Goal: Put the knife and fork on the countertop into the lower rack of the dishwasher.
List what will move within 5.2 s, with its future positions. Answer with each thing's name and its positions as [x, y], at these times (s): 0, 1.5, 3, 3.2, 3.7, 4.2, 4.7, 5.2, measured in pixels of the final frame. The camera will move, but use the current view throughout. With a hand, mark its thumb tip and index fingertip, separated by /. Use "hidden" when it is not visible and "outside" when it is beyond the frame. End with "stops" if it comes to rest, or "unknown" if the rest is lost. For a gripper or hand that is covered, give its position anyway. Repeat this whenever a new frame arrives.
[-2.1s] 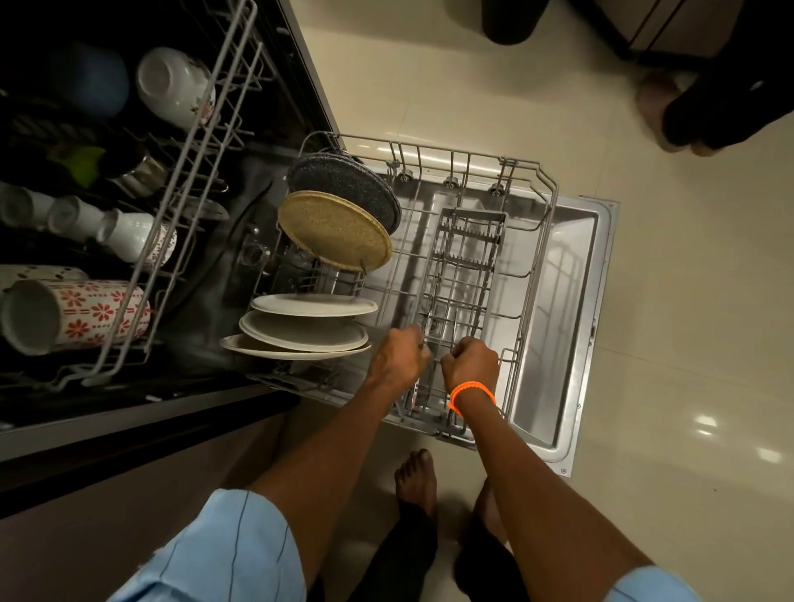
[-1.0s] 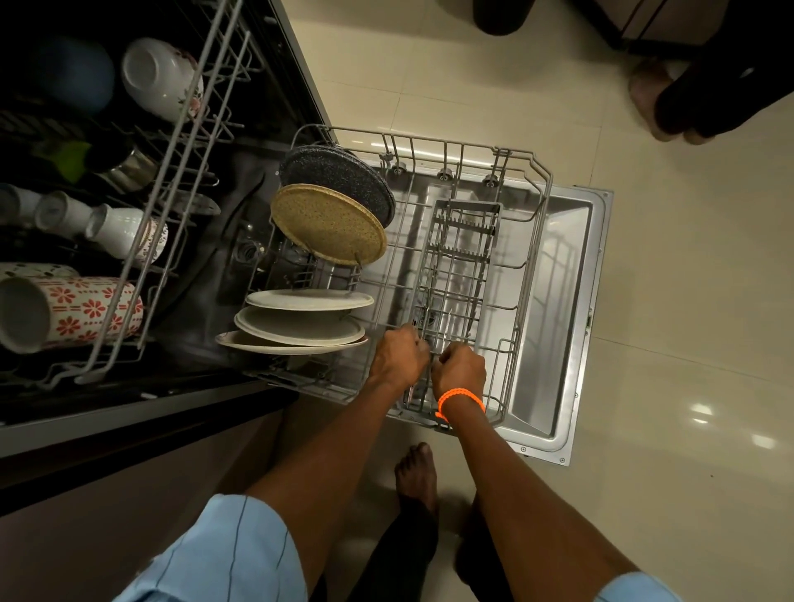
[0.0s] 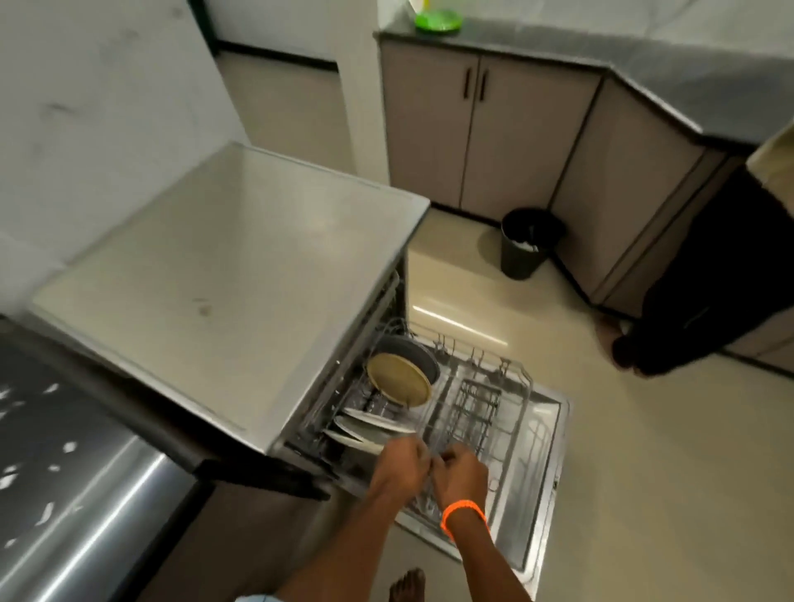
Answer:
left hand: [424, 453]/[422, 461] outside unknown
right hand: [437, 461]/[437, 466] outside outside outside outside outside outside outside

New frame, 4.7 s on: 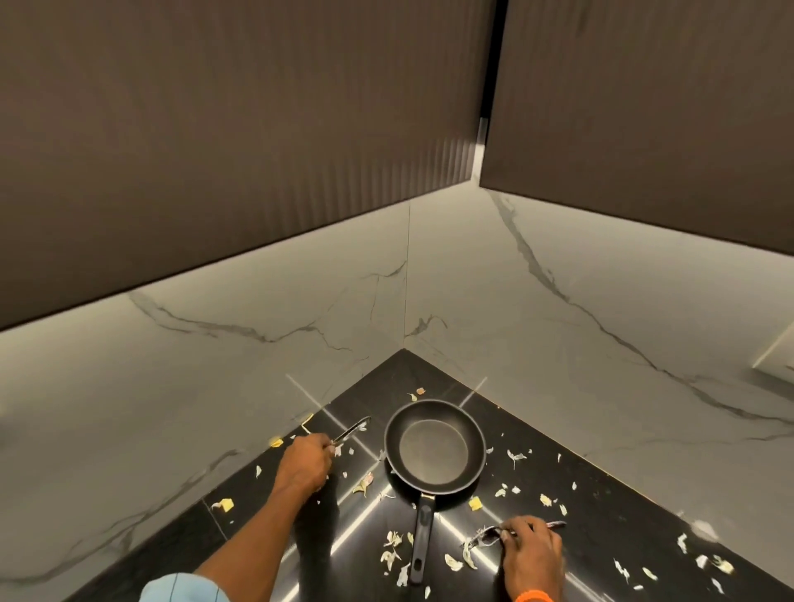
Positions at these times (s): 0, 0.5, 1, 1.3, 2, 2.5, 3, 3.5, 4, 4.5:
silver fork: [340, 437] [361, 454] [489, 480] [643, 567] outside hidden hidden hidden hidden hidden
silver fork with pink-tipped handle: [517, 531] [549, 552] outside outside hidden hidden hidden hidden hidden hidden
left hand: [329, 446]/[332, 458] [361, 443]/[367, 448] [487, 518]/[490, 491] [658, 561]/outside outside unknown
right hand: [502, 530]/[499, 528] outside outside outside unknown

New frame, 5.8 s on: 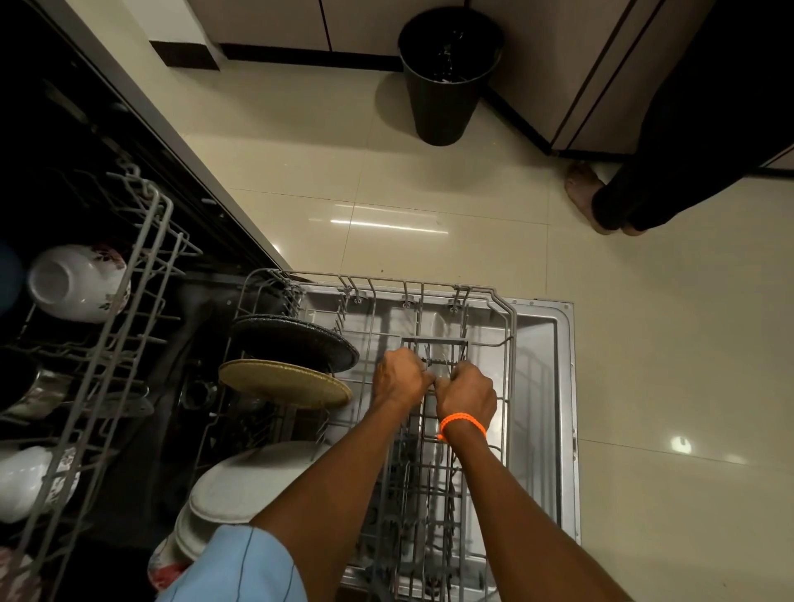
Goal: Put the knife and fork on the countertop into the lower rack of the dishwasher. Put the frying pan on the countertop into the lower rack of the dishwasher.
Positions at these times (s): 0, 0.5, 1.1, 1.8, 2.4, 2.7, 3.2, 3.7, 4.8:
left hand: [433, 371]/[424, 382] [427, 372]/[424, 379] [424, 377]/[417, 395] outside unknown
right hand: [440, 377]/[449, 385] [445, 373]/[447, 378] [452, 385]/[448, 387] outside unknown

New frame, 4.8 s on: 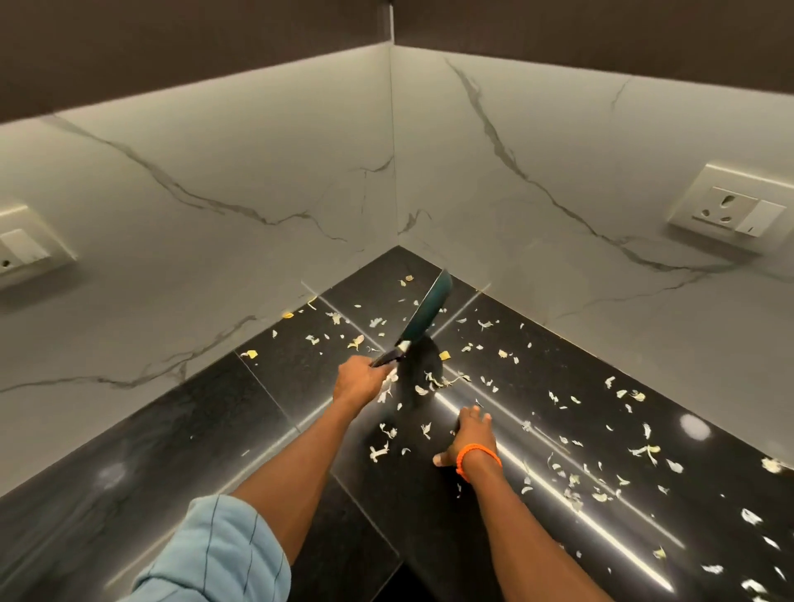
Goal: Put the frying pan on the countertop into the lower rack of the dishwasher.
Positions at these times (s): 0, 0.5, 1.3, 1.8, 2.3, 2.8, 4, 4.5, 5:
teal frying pan with black handle: [426, 309] [526, 319] outside hidden hidden hidden outside outside outside
left hand: [393, 360]/[384, 380] [477, 395]/[471, 422] outside unknown
right hand: [435, 461]/[465, 412] [546, 424]/[554, 428] unknown

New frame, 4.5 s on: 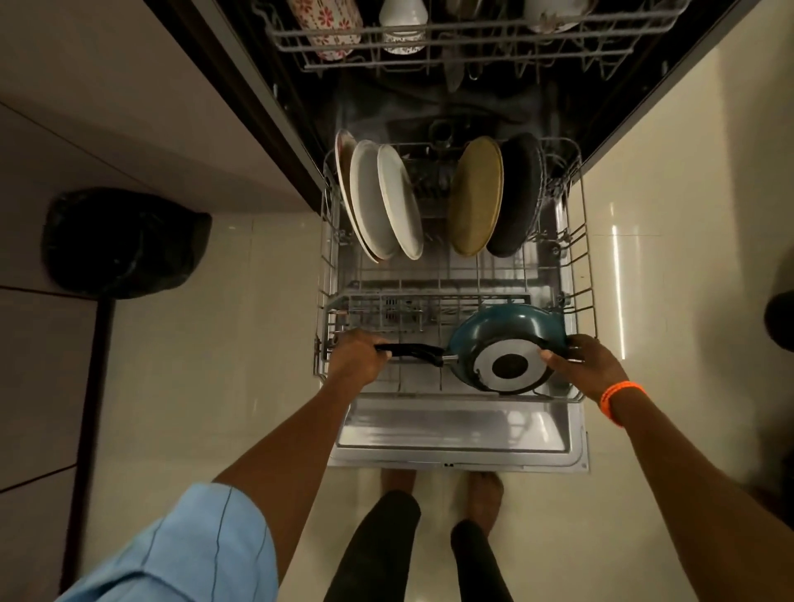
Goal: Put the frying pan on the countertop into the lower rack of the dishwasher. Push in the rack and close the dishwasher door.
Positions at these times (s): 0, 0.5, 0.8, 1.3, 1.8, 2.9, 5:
lower wire dishwasher rack: [455, 273] [455, 273] [455, 273] [454, 268] [453, 257] [452, 156] hidden
left hand: [391, 351]/[393, 340] [379, 357]/[380, 337] [390, 376]/[385, 394] [434, 387]/[434, 411] [437, 382]/[436, 385] [438, 211]/[436, 231] [402, 475]/[421, 476]
right hand: [542, 356]/[561, 343] [530, 363]/[548, 352] [526, 390]/[550, 384] [478, 388]/[468, 406] [479, 369]/[466, 381] [471, 207]/[470, 221] [448, 460]/[441, 475]

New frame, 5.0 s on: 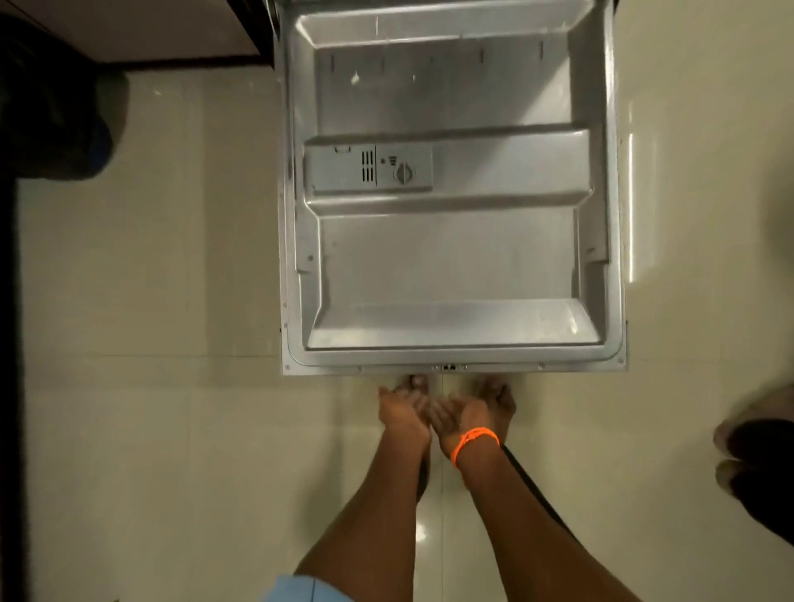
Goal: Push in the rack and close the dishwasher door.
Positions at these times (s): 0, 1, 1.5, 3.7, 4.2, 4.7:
stainless steel dishwasher door: [449, 192] [468, 161] outside hidden hidden hidden
left hand: [391, 387]/[416, 390] [298, 361]/[378, 358] outside/[339, 58] unknown
right hand: [451, 359]/[442, 379] [593, 361]/[506, 354] outside unknown

